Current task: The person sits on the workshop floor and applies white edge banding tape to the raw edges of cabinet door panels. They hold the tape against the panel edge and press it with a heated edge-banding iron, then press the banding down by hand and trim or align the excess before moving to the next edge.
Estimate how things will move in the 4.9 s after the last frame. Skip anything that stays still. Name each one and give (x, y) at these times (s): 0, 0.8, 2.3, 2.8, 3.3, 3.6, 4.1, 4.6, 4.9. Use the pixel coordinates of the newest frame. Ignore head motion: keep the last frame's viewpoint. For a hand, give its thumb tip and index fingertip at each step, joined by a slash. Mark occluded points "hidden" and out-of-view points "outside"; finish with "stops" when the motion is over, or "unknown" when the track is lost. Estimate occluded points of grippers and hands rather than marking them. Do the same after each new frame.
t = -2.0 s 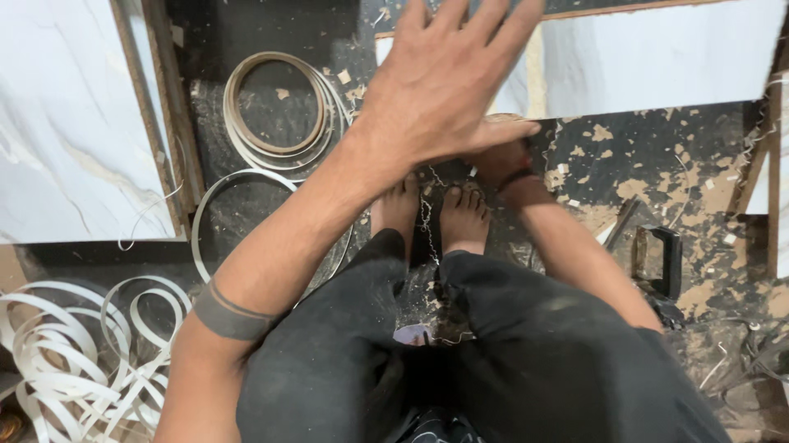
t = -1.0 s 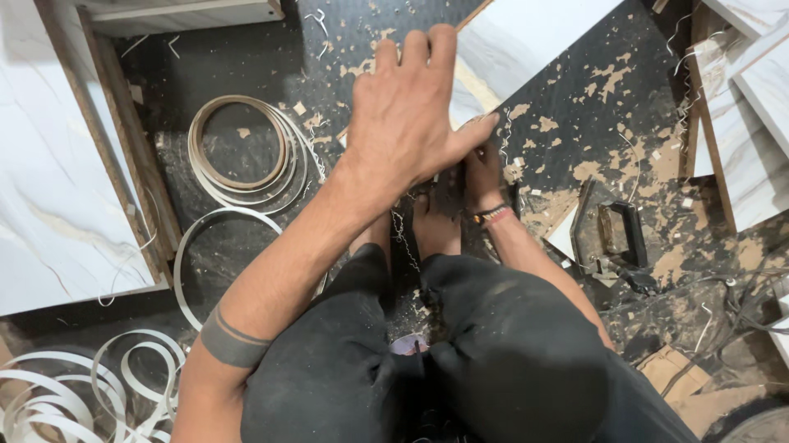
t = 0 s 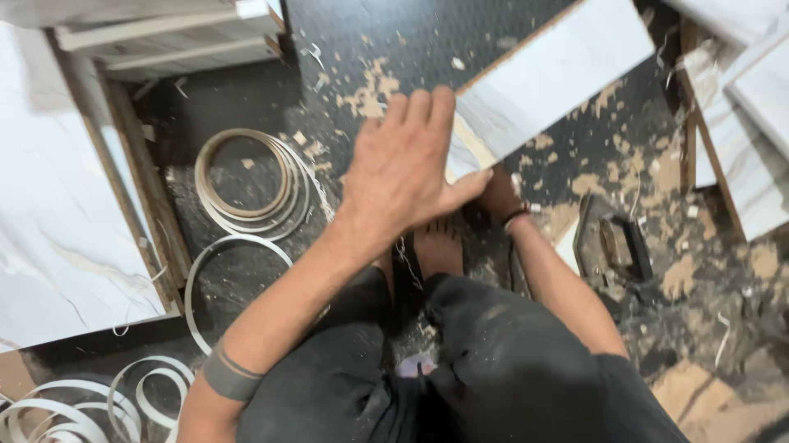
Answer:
white marble-patterned drawer box: (530, 89) (524, 86) (322, 139) outside outside outside outside stops
flat dark metal scraper blade: hidden hidden (449, 174) (422, 181) (424, 179) (425, 176) (442, 185) (469, 229) (473, 236)
left hand: (484, 177)/(439, 102) (481, 170)/(439, 97) (307, 233)/(234, 187) (25, 93)/(16, 62) outside outside (313, 207)/(323, 183) (275, 250)/(267, 210) (259, 257)/(264, 241)
right hand: (461, 170)/(466, 149) (481, 129)/(494, 106) (462, 198)/(480, 175) (447, 196)/(453, 177) (448, 203)/(454, 182) (449, 205)/(454, 182) (451, 207)/(466, 198) (492, 229)/(503, 225) (672, 114)/(697, 88)

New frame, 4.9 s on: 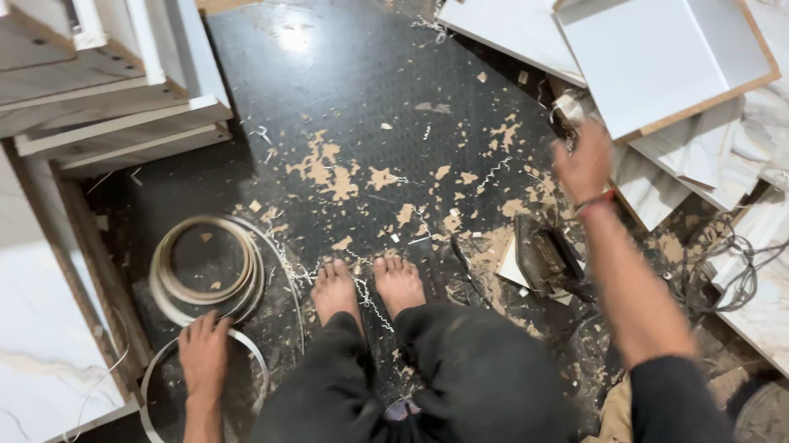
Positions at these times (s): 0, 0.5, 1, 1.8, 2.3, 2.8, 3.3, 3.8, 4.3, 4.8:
white drawer box with raw chipboard edges: (666, 62) (618, 76) (489, 124) (376, 142) (372, 143) (373, 145) (345, 151) (343, 153) (347, 165) (347, 165)
black-handled electric iron: (549, 258) (549, 258) (549, 258) (549, 258) (549, 258) (549, 258) (549, 258) (549, 258) (531, 273) (516, 253)
left hand: (223, 335)/(227, 317) (186, 321)/(184, 294) (273, 278)/(273, 258) (323, 271)/(322, 255) (343, 243)/(342, 228) (317, 233)/(317, 222) (323, 250)/(328, 220) (394, 216)/(403, 204) (388, 222)/(399, 207) (387, 218)/(400, 207)
right hand: (558, 145)/(569, 124) (552, 142)/(555, 145) (452, 216)/(450, 187) (423, 218)/(403, 204) (414, 227)/(410, 209) (443, 208)/(436, 195) (430, 200)/(423, 189) (433, 200)/(430, 172) (548, 260)/(552, 252) (527, 227)/(529, 234)

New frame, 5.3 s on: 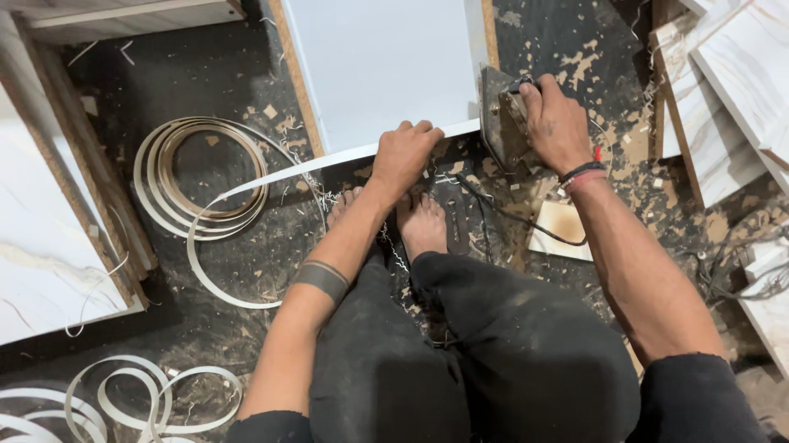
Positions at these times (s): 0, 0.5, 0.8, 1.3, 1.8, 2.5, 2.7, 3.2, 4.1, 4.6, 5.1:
black-handled electric iron: (508, 119) (406, 135) (446, 131) (500, 120) (393, 139) (504, 117) (493, 120) (369, 147) (323, 161) stops
left hand: (424, 145)/(434, 138) (363, 160)/(362, 153) (367, 165)/(361, 146) (383, 143)/(383, 138) (345, 157)/(346, 152) (384, 154)/(390, 143) (341, 158)/(345, 150) (331, 166)/(325, 150) (321, 155)/(316, 154) (319, 158)/(317, 147) (286, 195)/(276, 178)
right hand: (526, 87)/(537, 95) (406, 104)/(425, 107) (448, 97)/(461, 93) (520, 84)/(536, 83) (394, 110)/(414, 106) (523, 77)/(537, 71) (513, 82)/(529, 78) (371, 115)/(391, 108) (336, 119)/(357, 114) stops

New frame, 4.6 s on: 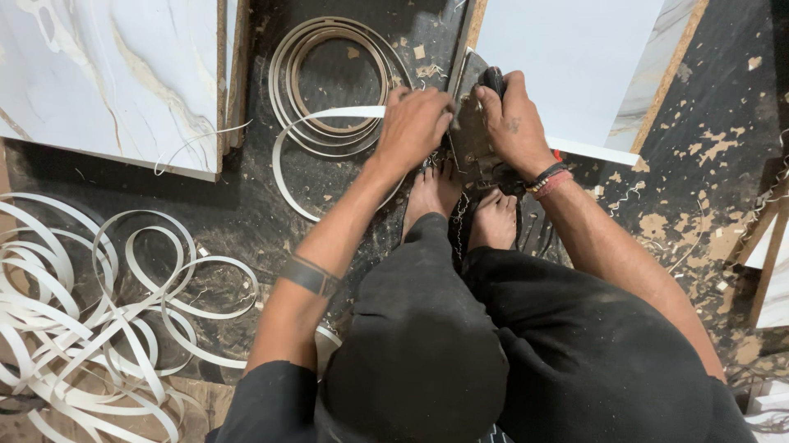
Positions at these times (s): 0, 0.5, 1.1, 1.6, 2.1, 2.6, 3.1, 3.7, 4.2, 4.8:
white drawer box with raw chipboard edges: (571, 68) (571, 68) (571, 68) (561, 75) (559, 81) (554, 80) (549, 73) (536, 46) (545, 68) (551, 75)
black-handled electric iron: (478, 121) (477, 120) (487, 124) (581, 141) (574, 141) (545, 136) (557, 137) (649, 279) (667, 290) (667, 290)
left hand: (446, 117)/(448, 107) (394, 138)/(393, 118) (413, 149)/(415, 124) (448, 131)/(458, 114) (480, 123)/(488, 109) (447, 130)/(453, 110) (456, 134)/(466, 110) (457, 132)/(460, 117) (470, 134)/(471, 121) (495, 130)/(497, 107)
right hand: (482, 88)/(501, 92) (481, 89)/(499, 91) (487, 91)/(504, 94) (591, 115)/(605, 121) (587, 113)/(599, 119) (549, 108)/(562, 110) (547, 117)/(563, 116) (647, 260)/(643, 265) (571, 178)/(593, 159) (528, 133)/(531, 136)

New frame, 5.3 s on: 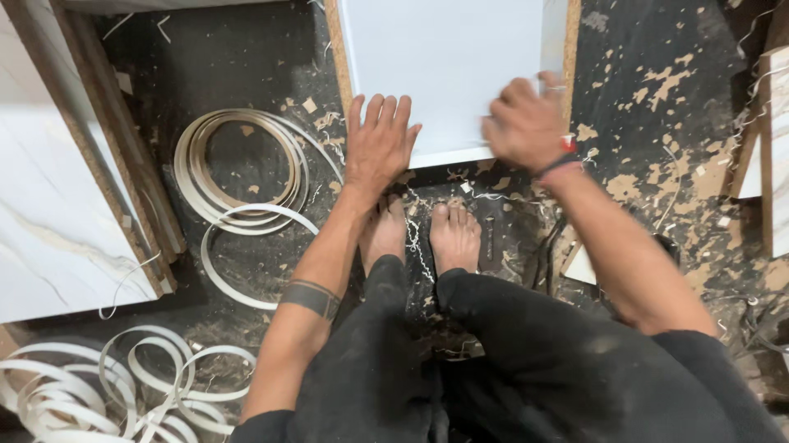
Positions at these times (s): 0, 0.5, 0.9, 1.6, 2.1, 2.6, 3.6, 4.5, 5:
white drawer box with raw chipboard edges: (452, 76) (454, 75) (450, 74) (451, 85) (441, 63) (441, 58) (443, 68) (502, 60) (534, 54)
left hand: (419, 127)/(407, 98) (435, 164)/(440, 132) (376, 168)/(377, 126) (376, 161)/(386, 127) (380, 165)/(389, 128) (384, 164)/(389, 126) (380, 159)/(386, 129) (317, 43)/outside (292, 215)/(302, 194)
right hand: (485, 119)/(496, 114) (438, 147)/(443, 121) (482, 163)/(482, 113) (493, 159)/(509, 111) (564, 127)/(557, 128) (559, 125)/(549, 128) (561, 130)/(568, 130) (519, 177)/(505, 146) (504, 155)/(489, 137)

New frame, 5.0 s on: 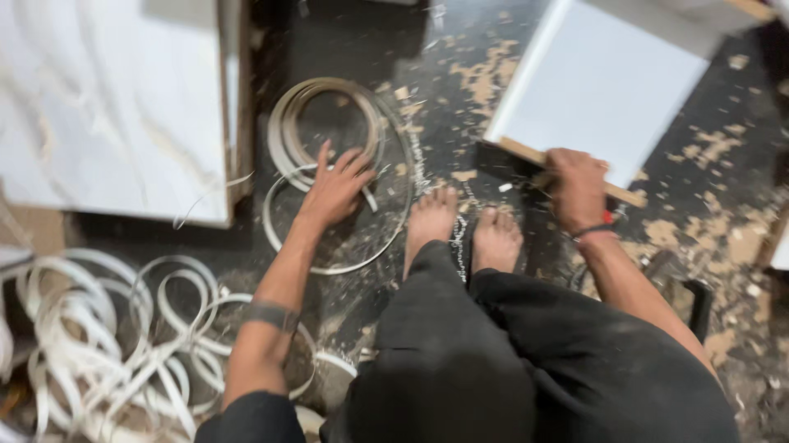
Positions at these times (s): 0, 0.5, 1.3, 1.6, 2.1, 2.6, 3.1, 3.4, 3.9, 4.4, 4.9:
white drawer box with raw chipboard edges: (610, 92) (570, 82) stops
coil of white edge banding tape: (327, 154) (329, 145) (337, 142) (341, 139) (342, 140) (344, 138) (345, 137) (340, 138) stops
black-handled electric iron: (681, 295) (681, 295) (681, 295) (681, 295) (681, 295) (681, 295) (681, 295) (671, 311) (635, 191) (577, 165) (589, 176)
left hand: (352, 192)/(367, 175) (417, 171)/(439, 146) (489, 180)/(492, 160) (476, 149)/(480, 138) (468, 156)/(491, 139) (522, 173)/(537, 165) (524, 171)/(538, 165) (525, 169)/(537, 165) (525, 169)/(534, 166) (497, 159)/(503, 155) (470, 148)/(486, 140)
right hand: (559, 181)/(549, 162) (512, 183)/(513, 167) (603, 191)/(604, 195) (620, 184)/(621, 191) (619, 184)/(624, 186) (611, 187)/(616, 188) (707, 259)/(723, 256) (687, 286)/(683, 294) (661, 173)/(667, 179) (584, 136)/(597, 146) (598, 144)/(611, 149)

